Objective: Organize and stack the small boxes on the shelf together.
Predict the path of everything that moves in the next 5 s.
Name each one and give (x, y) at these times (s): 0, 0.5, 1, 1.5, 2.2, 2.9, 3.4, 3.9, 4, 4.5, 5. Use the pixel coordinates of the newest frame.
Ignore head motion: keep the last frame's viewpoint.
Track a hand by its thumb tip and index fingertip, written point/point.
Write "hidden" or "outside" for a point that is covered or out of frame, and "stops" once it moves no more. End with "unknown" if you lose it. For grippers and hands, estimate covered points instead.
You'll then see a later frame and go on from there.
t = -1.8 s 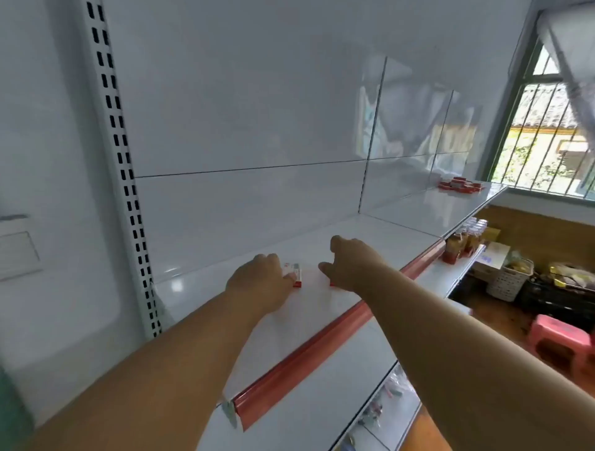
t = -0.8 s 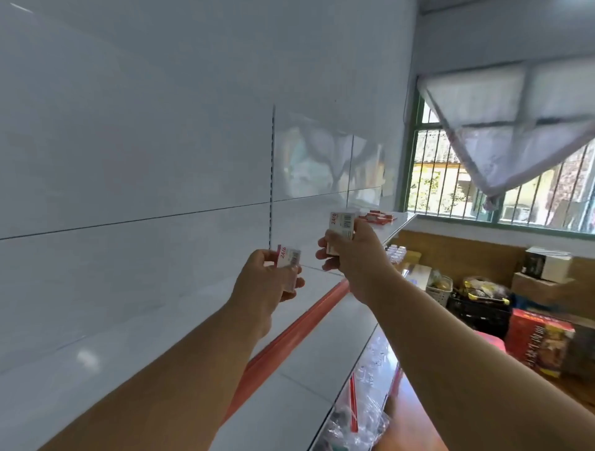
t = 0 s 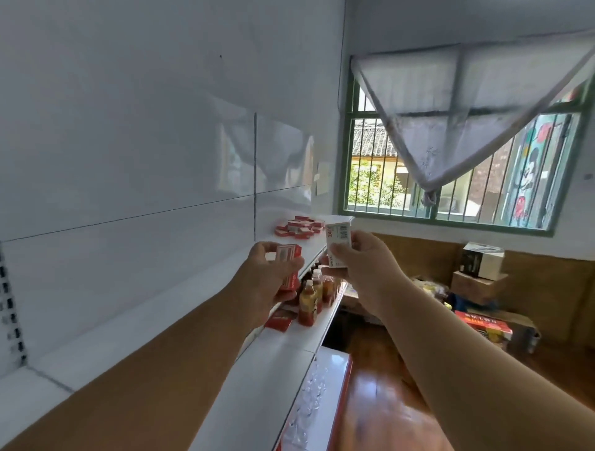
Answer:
small red and white staple box: (288, 264) (354, 235) (348, 214) (337, 214) (308, 217) stops
small red and white staple box: (338, 242) (387, 220) (365, 208) (345, 204) (311, 216) stops
small red and white staple box: hidden hidden hidden hidden hidden hidden (302, 220) (295, 221) (295, 221) (297, 206) (312, 199)
small red and white staple box: hidden hidden hidden hidden hidden hidden (307, 224) (307, 222) (306, 224) (308, 207) (321, 196)
left hand: (304, 260)/(286, 247) (355, 230)/(353, 227) (349, 211)/(347, 208) (339, 215)/(336, 209) (308, 215)/(306, 213) (319, 221)/(316, 218) (305, 225)/(300, 222) (298, 223)/(289, 225) (299, 223)/(292, 228) (296, 209)/(294, 208) (313, 204)/(311, 202)
right hand: (331, 247)/(331, 236) (386, 222)/(384, 217) (364, 212)/(363, 208) (344, 204)/(345, 202) (311, 215)/(312, 215) (324, 220)/(319, 220) (310, 221)/(305, 221) (308, 226)/(309, 223) (308, 225)/(303, 222) (307, 207)/(304, 203) (319, 194)/(315, 194)

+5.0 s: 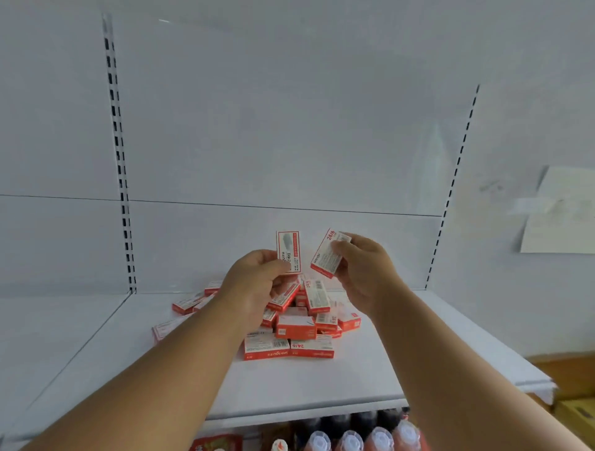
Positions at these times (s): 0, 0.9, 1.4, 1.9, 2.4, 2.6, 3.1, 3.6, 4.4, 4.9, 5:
small red and white staple box: (317, 296) (317, 296) (317, 296) (317, 296) (300, 272) (295, 276) (306, 271) (318, 277) (425, 303) (436, 317) (435, 316)
small red and white staple box: (288, 252) (411, 294) stops
small red and white staple box: (330, 252) (427, 293) stops
small red and white staple box: (326, 318) (326, 318) (326, 318) (326, 318) (326, 318) (326, 314) (362, 267) (369, 269) (457, 298) (453, 315) (452, 313)
left hand: (287, 266)/(288, 259) (412, 293)/(409, 296) (392, 290)/(389, 288) (305, 289)/(304, 284) (299, 269)/(290, 263) (292, 274)/(288, 267) (302, 262)/(321, 267) (314, 269)/(315, 257) (422, 301)/(422, 287) (437, 308)/(416, 299) (432, 303)/(414, 293)
right hand: (334, 245)/(325, 242) (426, 284)/(439, 286) (410, 276)/(414, 276) (325, 285)/(325, 280) (325, 288)/(328, 279) (323, 323)/(331, 298) (364, 274)/(356, 268) (366, 256)/(349, 259) (458, 295)/(451, 282) (455, 304)/(449, 294) (449, 295)/(441, 285)

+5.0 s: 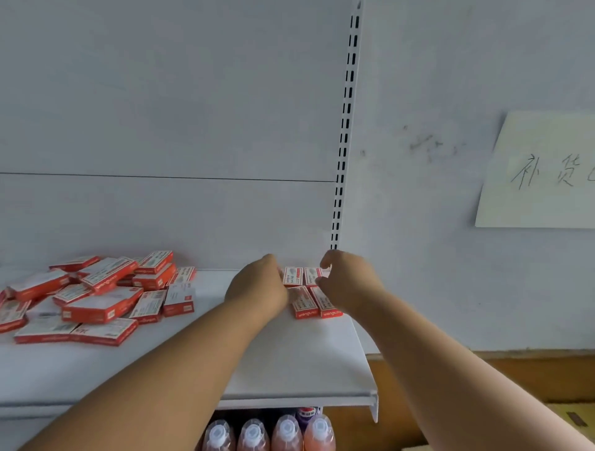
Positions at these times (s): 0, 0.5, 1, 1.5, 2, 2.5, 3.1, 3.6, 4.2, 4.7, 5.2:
white box with red sides: (39, 284) (39, 284) (39, 284) (45, 275) (45, 277) (8, 232) outside outside stops
white box with red sides: hidden hidden hidden (81, 263) (26, 228) (22, 226) outside outside stops
small red and white staple box: hidden (75, 262) (75, 262) (75, 262) (75, 262) (75, 262) (75, 262) (75, 262) (75, 262) (66, 262) (57, 262)
left hand: (295, 287)/(277, 274) (106, 286)/(96, 280) outside/(9, 266) (40, 284)/(38, 281) (36, 283)/(39, 274) (8, 228)/(12, 215) outside outside outside outside outside
right hand: (323, 277)/(322, 265) (147, 264)/(143, 256) (39, 263)/(48, 254) (68, 276)/(103, 247) (8, 238)/(56, 205) (26, 228)/(39, 220) outside outside outside outside/(15, 226) (40, 262)/(81, 243)

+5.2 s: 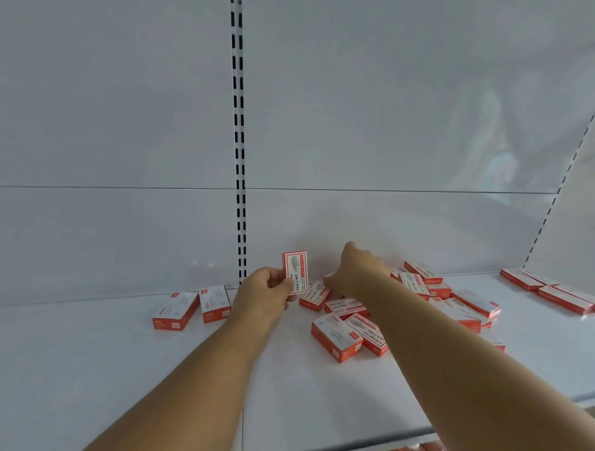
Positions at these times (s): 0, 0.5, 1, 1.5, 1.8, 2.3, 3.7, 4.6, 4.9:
small red and white staple box: (296, 272) (310, 264) (498, 272) (540, 273) (529, 271) stops
small red and white staple box: (331, 278) (361, 272) (549, 281) (585, 264) (550, 265) (542, 272) stops
small red and white staple box: hidden hidden hidden hidden hidden hidden (443, 245) (568, 294) (566, 294)
small red and white staple box: hidden hidden hidden (425, 271) (425, 271) (425, 271) (484, 237) (586, 291) (587, 293)
left hand: (288, 279)/(291, 273) (302, 273)/(301, 264) (495, 277)/(494, 275) (540, 278)/(535, 272) (530, 271)/(526, 273) (525, 273)/(527, 269) (440, 246)/(433, 230) (557, 289)/(555, 295) (562, 278)/(548, 273)
right hand: (322, 280)/(345, 258) (359, 272)/(361, 265) (554, 284)/(576, 285) (583, 262)/outside (550, 261)/(562, 264) (535, 257)/(537, 254) (488, 242)/(485, 239) (576, 282)/(594, 288) (576, 268)/(579, 266)

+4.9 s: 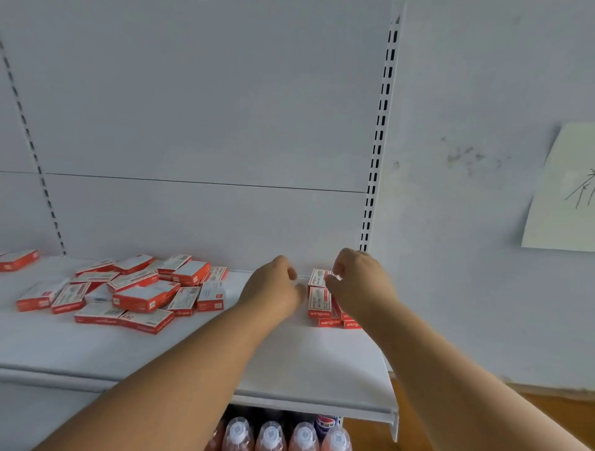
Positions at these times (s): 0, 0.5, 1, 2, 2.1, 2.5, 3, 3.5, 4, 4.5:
white box with red sides: (146, 295) (146, 295) (146, 295) (117, 235) (96, 236) outside outside stops
white box with red sides: (192, 272) (192, 272) (192, 272) (175, 236) (148, 231) (25, 242) outside outside outside outside
small red and white staple box: (97, 267) (97, 267) (97, 267) (97, 267) (97, 267) (97, 267) (97, 267) (97, 267) (95, 266) (105, 252)
left hand: (303, 280)/(294, 274) (123, 269)/(131, 260) (129, 306)/(157, 271) (98, 237)/(117, 238) (75, 238)/(93, 232) outside outside outside (70, 250)/(70, 262) (87, 256)/(88, 245)
right hand: (332, 273)/(337, 271) (156, 264)/(162, 263) (170, 275)/(195, 266) (164, 231)/(164, 232) (135, 230)/(138, 229) (7, 241)/(10, 238) outside (27, 258)/(16, 258) (109, 259)/(131, 248) (89, 274)/(102, 269)

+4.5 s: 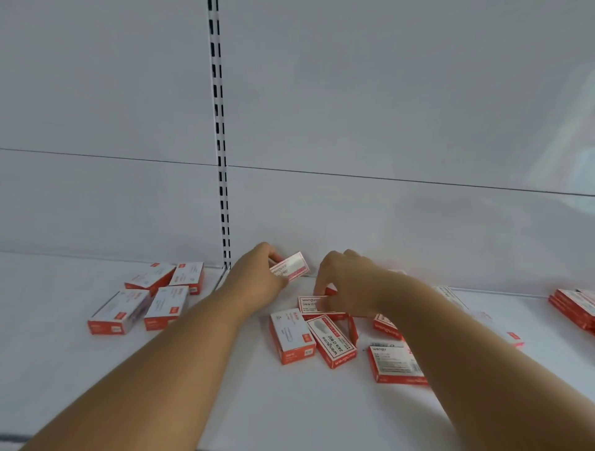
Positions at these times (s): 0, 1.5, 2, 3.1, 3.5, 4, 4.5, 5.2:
small red and white staple box: (394, 315) (394, 315) (394, 315) (394, 315) (394, 315) (395, 305) (439, 289) outside
small red and white staple box: (290, 267) (593, 290) (585, 301) (592, 300) stops
small red and white staple box: (318, 306) outside outside stops
small red and white staple box: (401, 284) (401, 284) (401, 284) (401, 284) (392, 264) (349, 259) (377, 281) outside
left hand: (289, 276)/(285, 261) outside (594, 292)/(590, 307) (384, 274)/(385, 276) (387, 272)/(379, 258) (340, 255)/(346, 247) (369, 261)/(386, 273) outside
right hand: (313, 303)/(310, 293) outside outside (421, 270)/(416, 273) (432, 267)/(410, 258) (393, 334)/(400, 284) (427, 310)/(440, 273) outside

